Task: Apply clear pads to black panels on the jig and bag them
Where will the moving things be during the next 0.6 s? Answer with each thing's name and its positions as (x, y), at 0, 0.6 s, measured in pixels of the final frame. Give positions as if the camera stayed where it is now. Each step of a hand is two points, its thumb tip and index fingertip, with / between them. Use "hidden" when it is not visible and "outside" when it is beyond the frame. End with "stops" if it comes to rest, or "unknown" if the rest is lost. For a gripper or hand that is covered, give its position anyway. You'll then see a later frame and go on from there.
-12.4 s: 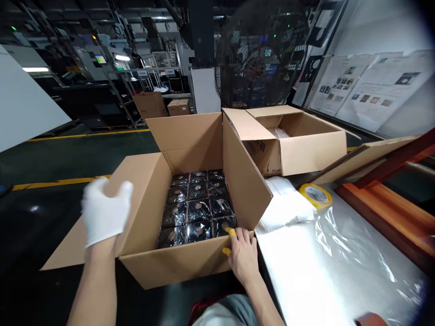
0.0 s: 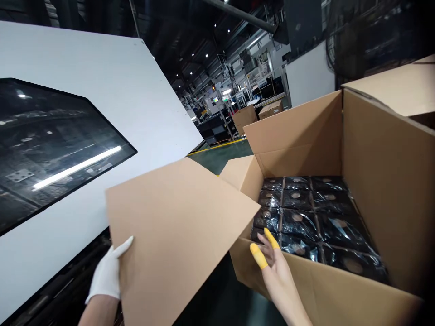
flat cardboard sheet: (173, 231) (209, 253)
left hand: (145, 240)/(140, 234) (179, 263)/(182, 260)
right hand: (257, 249)/(263, 234) (254, 258)/(255, 259)

